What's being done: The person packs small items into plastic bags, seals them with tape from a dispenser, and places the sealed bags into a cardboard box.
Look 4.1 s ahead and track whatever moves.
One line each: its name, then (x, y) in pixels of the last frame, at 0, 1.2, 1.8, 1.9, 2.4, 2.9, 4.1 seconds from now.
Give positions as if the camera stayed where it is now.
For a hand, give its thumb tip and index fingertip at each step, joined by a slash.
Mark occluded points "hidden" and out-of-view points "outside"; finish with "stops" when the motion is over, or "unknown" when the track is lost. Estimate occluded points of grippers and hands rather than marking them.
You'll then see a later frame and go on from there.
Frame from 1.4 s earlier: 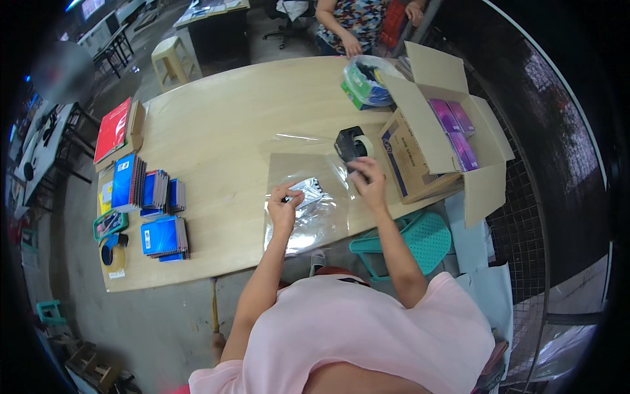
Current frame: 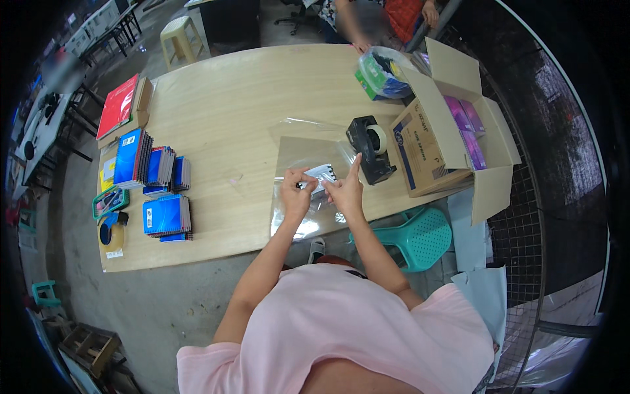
plastic-wrapped bundle of spiral notebooks with blue and purple covers: (318, 179) (318, 173) (320, 188) (321, 187) (316, 191) (309, 188) (311, 191)
left hand: (315, 184)/(311, 178) (311, 190)/(291, 160) (298, 188)/(318, 173) (297, 187)/(310, 160) (321, 211)/(306, 181) (314, 206)/(294, 190) (297, 226)/(323, 197)
right hand: (324, 182)/(364, 157) (322, 206)/(335, 176) (351, 179)/(337, 163) (360, 168)/(357, 148) (313, 215)/(321, 173) (324, 204)/(326, 190) (324, 182)/(317, 181)

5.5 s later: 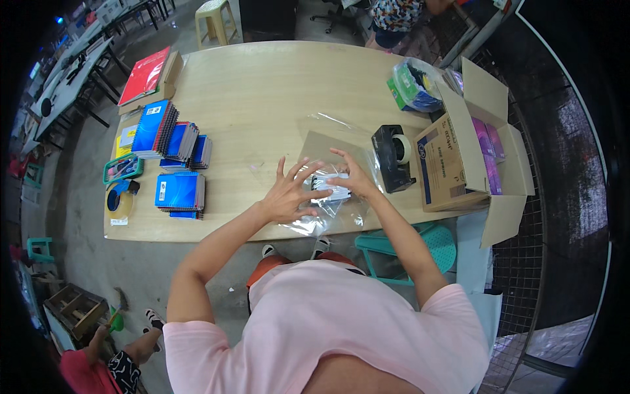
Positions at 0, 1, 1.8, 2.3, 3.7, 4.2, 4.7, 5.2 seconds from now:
plastic-wrapped bundle of spiral notebooks with blue and purple covers: (330, 187) (330, 187) (328, 187) (333, 194) (334, 185) (335, 173) stops
left hand: (320, 215)/(330, 192) (310, 220)/(326, 195) (315, 218)/(329, 195) (332, 167)/(329, 151) (328, 187)/(320, 182) (330, 170)/(322, 168) (327, 172)/(328, 167) (331, 174)/(330, 164)
right hand: (328, 181)/(333, 148) (407, 184)/(407, 188) (324, 179)/(339, 135) (338, 200)/(344, 183) (339, 185)/(344, 183) (338, 172)/(343, 162) (337, 172)/(336, 165) (340, 174)/(339, 169)

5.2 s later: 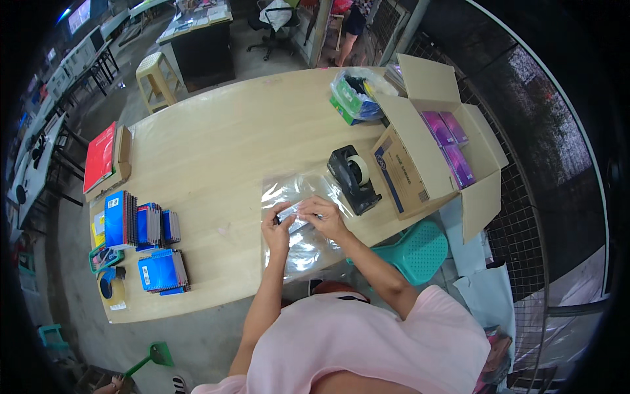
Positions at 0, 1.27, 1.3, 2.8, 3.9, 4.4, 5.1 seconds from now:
plastic-wrapped bundle of spiral notebooks with blue and purple covers: (292, 217) (301, 219) (301, 219) (303, 220) (506, 159) (467, 158) (471, 163)
left hand: (293, 218)/(290, 208) (298, 223)/(298, 222) (297, 225)/(297, 224) (302, 221)/(282, 202) (294, 240)/(288, 204) (291, 242)/(284, 206) (300, 232)/(283, 203)
right hand: (301, 217)/(299, 213) (341, 217)/(338, 220) (334, 215)/(332, 218) (314, 224)/(316, 232) (509, 164)/(527, 148) (468, 169)/(469, 157) (322, 249)/(308, 234)

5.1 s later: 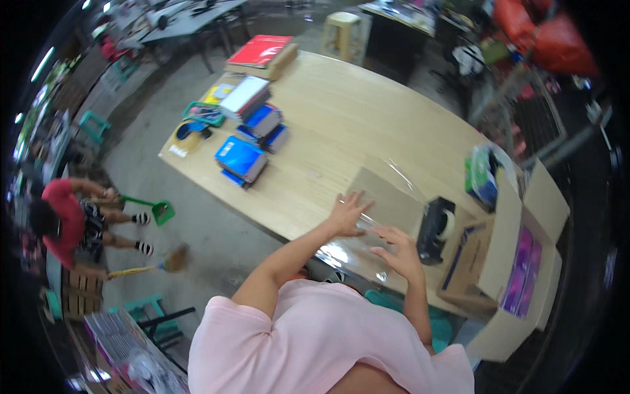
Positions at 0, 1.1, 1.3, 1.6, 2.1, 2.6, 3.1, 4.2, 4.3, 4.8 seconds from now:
stack of blue spiral notebooks: (245, 98) (245, 98) (252, 98) (256, 93) (375, 212) (372, 226) (373, 226) (381, 227) (379, 225) (374, 226)
left hand: (364, 232)/(373, 200) (230, 107)/(213, 101) (241, 102)/(218, 110) (242, 106)/(208, 106) (370, 228)/(362, 185) (365, 242)/(366, 203) (372, 246)/(366, 209) (342, 228)/(350, 181) stops
right hand: (373, 251)/(373, 231) (274, 100)/(280, 103) (269, 84)/(281, 87) (279, 80)/(291, 76) (368, 228)/(393, 206) (368, 237)/(390, 218) (363, 233)/(383, 220) (372, 222)/(382, 207) (370, 219)/(379, 206) (361, 223)/(373, 209)

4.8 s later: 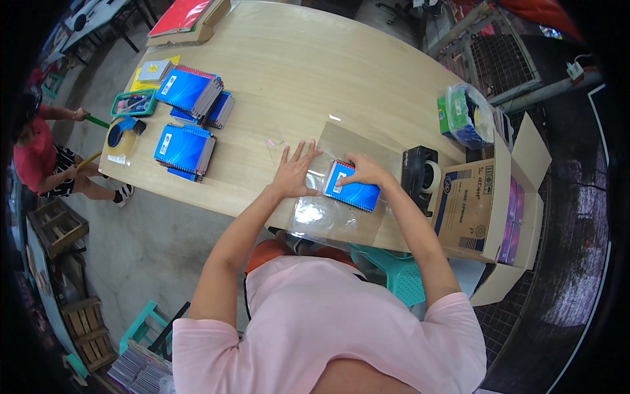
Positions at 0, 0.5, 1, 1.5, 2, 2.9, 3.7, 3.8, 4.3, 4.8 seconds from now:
stack of blue spiral notebooks: (352, 185) (354, 183) (353, 185) (353, 185) (352, 182) (349, 184) (358, 177) (358, 175) (353, 170) (351, 167)
clear plastic wrapping sheet: (340, 187) (340, 187) (346, 186) (347, 187) (345, 181) (344, 176) (359, 173) (357, 169) (352, 168) (349, 171)
left hand: (318, 195)/(318, 144) (321, 189)/(318, 145) (320, 222)/(320, 220) (326, 216)/(330, 202) (355, 228)/(370, 203) (351, 229)/(366, 202) (355, 219)/(366, 192) (358, 216)/(368, 190) (357, 205)/(367, 184) (360, 205)/(370, 188)
right hand: (338, 187)/(346, 165) (347, 178)/(357, 147) (344, 240)/(350, 230) (367, 224)/(370, 222) (381, 189)/(383, 188) (363, 147)/(365, 147) (380, 151)/(385, 149) (379, 148)/(383, 147) (368, 157)/(365, 151) (366, 163)/(365, 161)

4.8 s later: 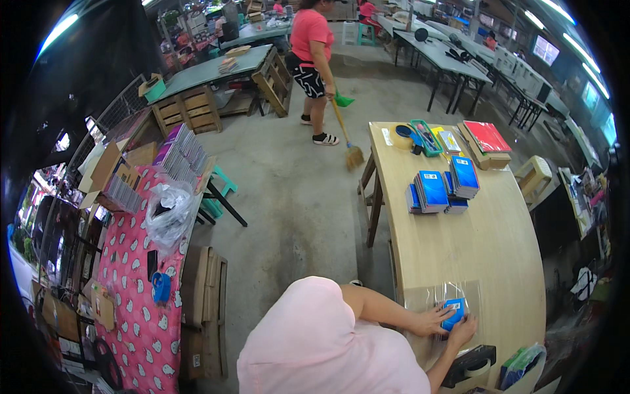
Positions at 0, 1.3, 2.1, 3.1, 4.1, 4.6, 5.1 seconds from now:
left hand: (430, 336)/(448, 333) (440, 335)/(456, 318) (439, 335)/(457, 321) (437, 307)/(451, 310) (437, 309)/(452, 311) (434, 319)/(454, 315) (439, 317)/(436, 308)
right hand: (465, 318)/(465, 317) (457, 324)/(459, 319) (455, 324)/(455, 324) (436, 339)/(447, 337) (454, 329)/(462, 329) (443, 321)/(467, 332) (459, 323)/(480, 320)

